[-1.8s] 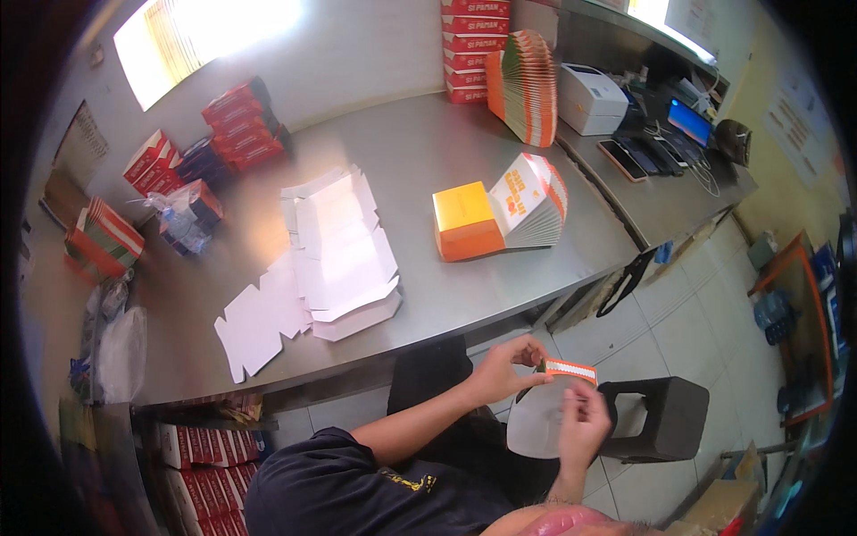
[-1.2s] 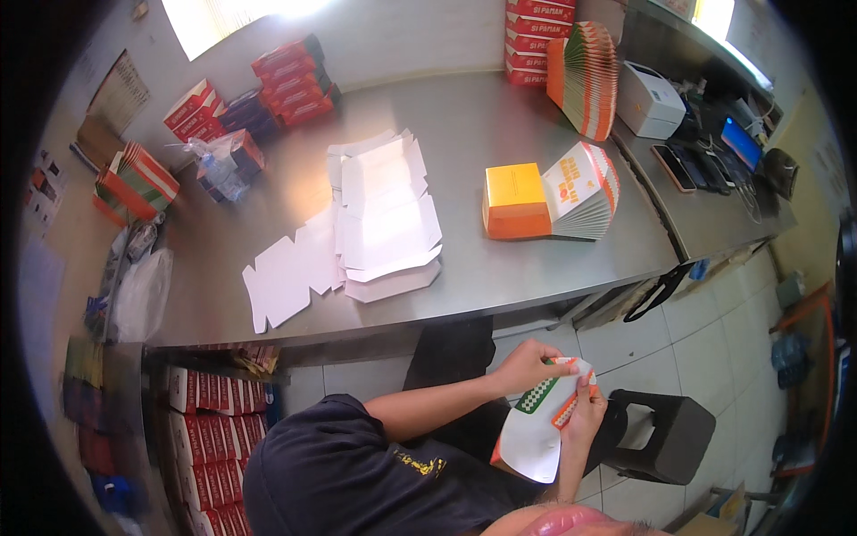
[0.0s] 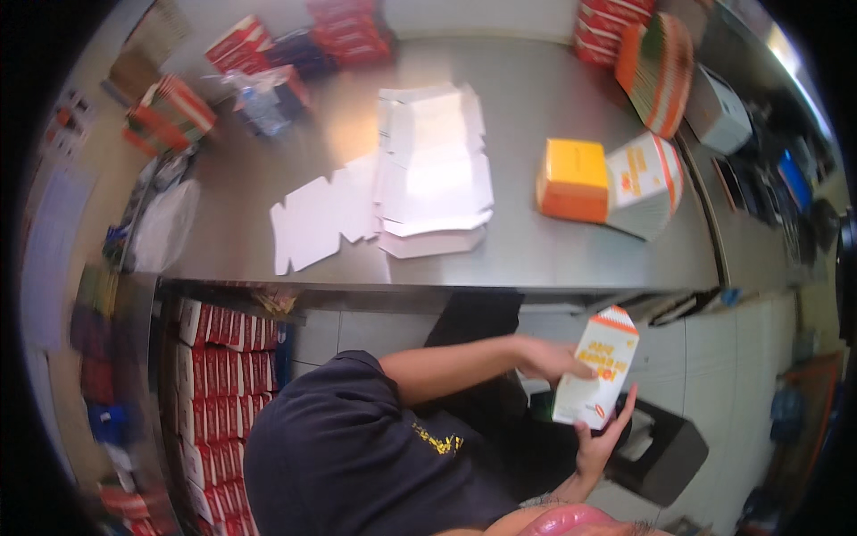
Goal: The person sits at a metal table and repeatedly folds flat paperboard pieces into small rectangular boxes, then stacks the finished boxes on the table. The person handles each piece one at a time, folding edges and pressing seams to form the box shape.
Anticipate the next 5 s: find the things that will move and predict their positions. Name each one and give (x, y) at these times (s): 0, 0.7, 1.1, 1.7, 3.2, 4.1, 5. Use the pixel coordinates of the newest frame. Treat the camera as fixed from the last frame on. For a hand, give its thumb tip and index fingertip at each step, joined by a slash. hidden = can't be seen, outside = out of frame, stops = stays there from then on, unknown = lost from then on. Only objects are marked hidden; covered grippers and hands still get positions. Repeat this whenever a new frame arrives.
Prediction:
orange, yellow and white paperboard box: (596, 371) (612, 352) (569, 151) (596, 177) (623, 196) stops
orange, yellow and white paperboard box: (434, 161) (434, 161) (434, 161) (434, 161) (432, 167) (638, 410) (588, 375)
left hand: (594, 377)/(603, 372) (595, 389)/(632, 313) (558, 189)/(584, 98) (618, 183)/(611, 158) (427, 202)/(429, 201) (532, 455)/(547, 462) (629, 339)/(630, 332)
right hand: (574, 420)/(623, 383) (611, 374)/(628, 374) (586, 380)/(606, 359) (563, 385)/(578, 363) (580, 383)/(582, 364) (658, 472)/(663, 420) (590, 383)/(613, 359)

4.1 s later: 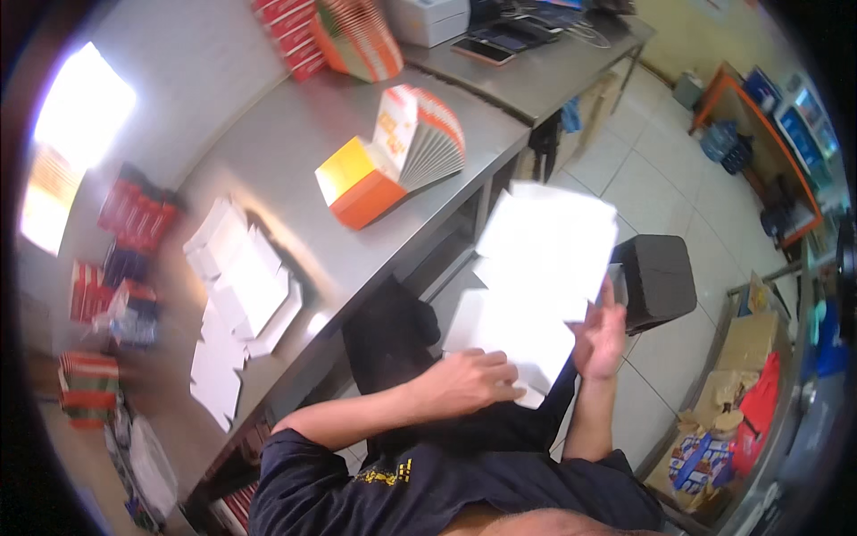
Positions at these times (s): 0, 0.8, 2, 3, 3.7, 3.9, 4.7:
orange, yellow and white paperboard box: (536, 288) (492, 289) (489, 252) (496, 270) (512, 266) (508, 255) (513, 258)
left hand: (495, 394)/(516, 388) (507, 237)/(505, 231) (513, 269)/(516, 267) (516, 269)/(515, 263) (510, 266)/(517, 253) (506, 259)/(510, 244) (511, 263)/(514, 254)
right hand: (621, 314)/(589, 271) (510, 296)/(507, 264) (524, 271)/(523, 272) (539, 272)/(542, 279) (543, 260)/(542, 260) (528, 262)/(534, 258) (523, 265)/(525, 262)

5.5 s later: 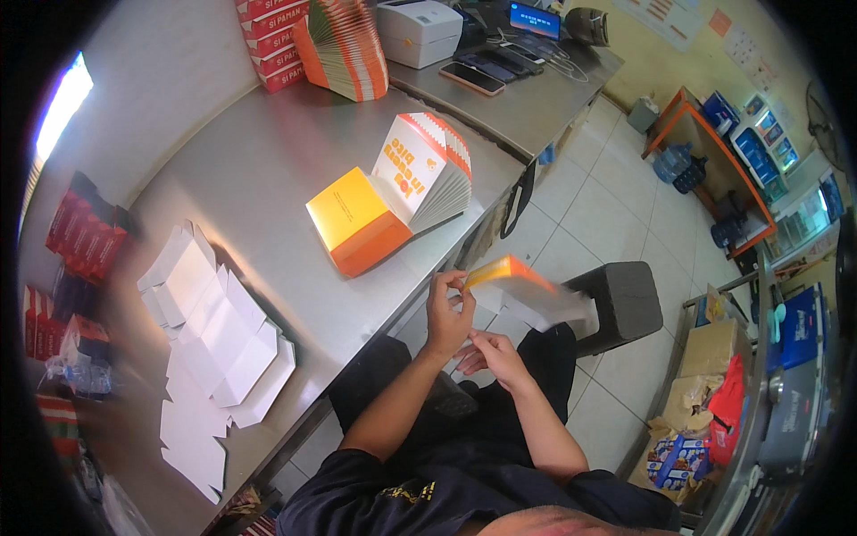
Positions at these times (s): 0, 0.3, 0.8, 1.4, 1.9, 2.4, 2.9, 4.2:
orange, yellow and white paperboard box: (525, 292) (562, 292) (492, 316) (480, 310) (492, 328) (519, 333) (545, 338) (533, 348)
left hand: (470, 294)/(465, 273) (505, 322)/(485, 286) (507, 314)/(504, 311) (507, 325)/(510, 323) (505, 335)/(504, 331) (487, 309)/(487, 299) (507, 327)/(509, 315) (504, 333)/(504, 323)
right hand: (475, 328)/(467, 329) (539, 316)/(542, 305) (517, 339)/(517, 330) (522, 330)/(517, 335) (515, 336)/(520, 341) (543, 333)/(546, 333) (516, 321)/(515, 326) (503, 341)/(506, 330)

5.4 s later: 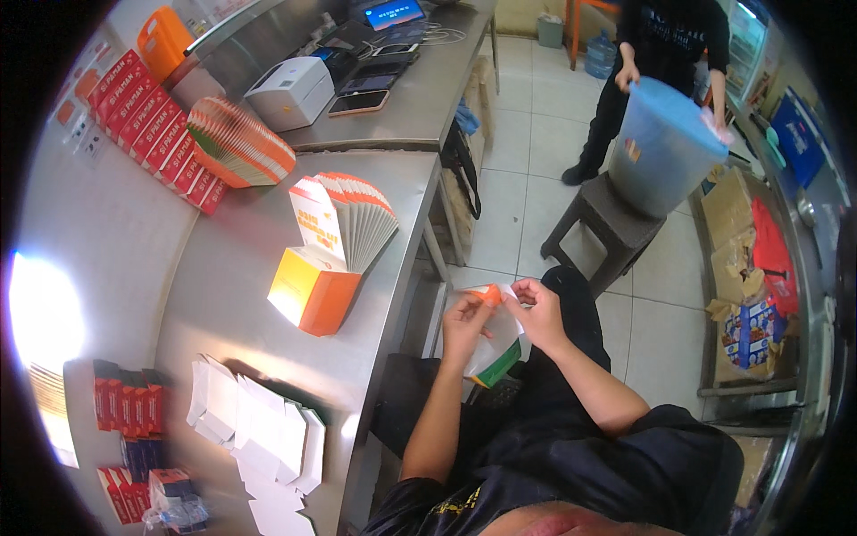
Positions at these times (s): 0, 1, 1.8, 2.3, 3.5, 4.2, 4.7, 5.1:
orange, yellow and white paperboard box: (493, 335) (471, 326) (507, 320) (516, 326) (512, 305) (524, 323) (520, 333) (516, 332)
left hand: (483, 299)/(484, 297) (485, 303)/(486, 300) (477, 303)/(470, 296) (486, 303)/(483, 295) (495, 305)/(490, 292) (502, 306)/(486, 301) (500, 306)/(489, 300) (495, 301)/(484, 295)
right hand: (502, 297)/(505, 291) (499, 300)/(500, 297) (530, 275)/(534, 276) (506, 285)/(509, 290) (505, 297)/(503, 292) (501, 304)/(497, 298) stops

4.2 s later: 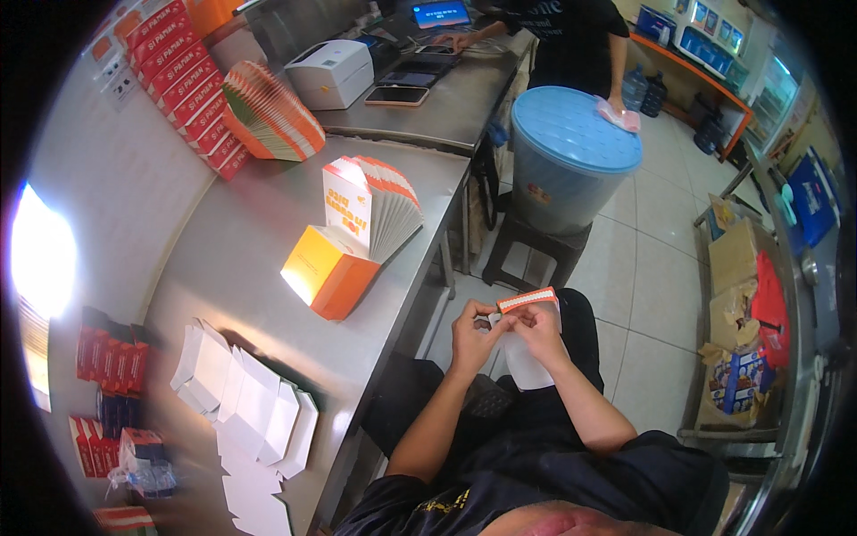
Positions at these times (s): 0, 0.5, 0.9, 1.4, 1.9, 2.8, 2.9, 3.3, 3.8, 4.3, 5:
orange, yellow and white paperboard box: (528, 338) (523, 346) (520, 345) (520, 346) (510, 338) (522, 346) (515, 345) (505, 344) (503, 316) (499, 327) (510, 319)
left hand: (510, 317)/(494, 310) (508, 318)/(498, 310) (504, 312)/(495, 304) (505, 314)/(498, 305) (478, 304)/(463, 285) (515, 326)/(518, 343) (504, 317)/(512, 335) (486, 307)/(500, 314) (520, 327)/(498, 293) (493, 319)/(498, 306) (518, 341)/(483, 291)
right hand: (508, 316)/(505, 310) (509, 318)/(509, 312) (508, 312)/(506, 309) (507, 311)/(503, 308) (536, 297)/(541, 280) (546, 283)/(530, 297) (536, 294)/(524, 310) (521, 334)/(524, 348) (508, 340)/(510, 321) (515, 338)/(518, 300) (518, 313)/(520, 311)

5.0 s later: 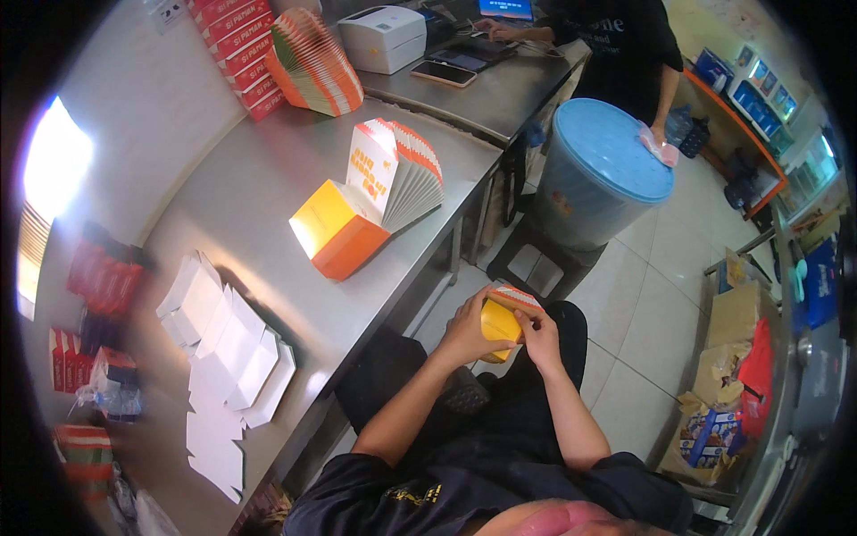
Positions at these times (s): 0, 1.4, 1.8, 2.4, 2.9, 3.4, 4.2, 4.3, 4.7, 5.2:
orange, yellow and white paperboard box: (506, 319) (339, 206) (360, 210) (346, 181) (297, 170) stops
orange, yellow and white paperboard box: (218, 330) (218, 330) (218, 330) (218, 330) (218, 330) (215, 367) (529, 341) (533, 327) (475, 322) (471, 324)
nested stack of orange and yellow boxes: (368, 201) (368, 201) (368, 201) (362, 187) (322, 166) stops
left hand: (509, 342)/(486, 285) (355, 227)/(336, 183) (379, 182)/(367, 160) (372, 183)/(363, 169) (259, 342)/(239, 297) (240, 358)/(235, 345) (533, 319)/(523, 315) (519, 304)/(511, 299) (470, 303)/(470, 299) (475, 309)/(473, 306)
right hand: (515, 314)/(517, 313) (490, 324)/(477, 323) (489, 319)/(474, 321) (492, 317)/(474, 322) (488, 320)/(472, 326) (484, 326)/(471, 330) (490, 370)/(527, 336) (506, 349)/(526, 312) (485, 322)/(483, 304) (483, 310)/(483, 307)

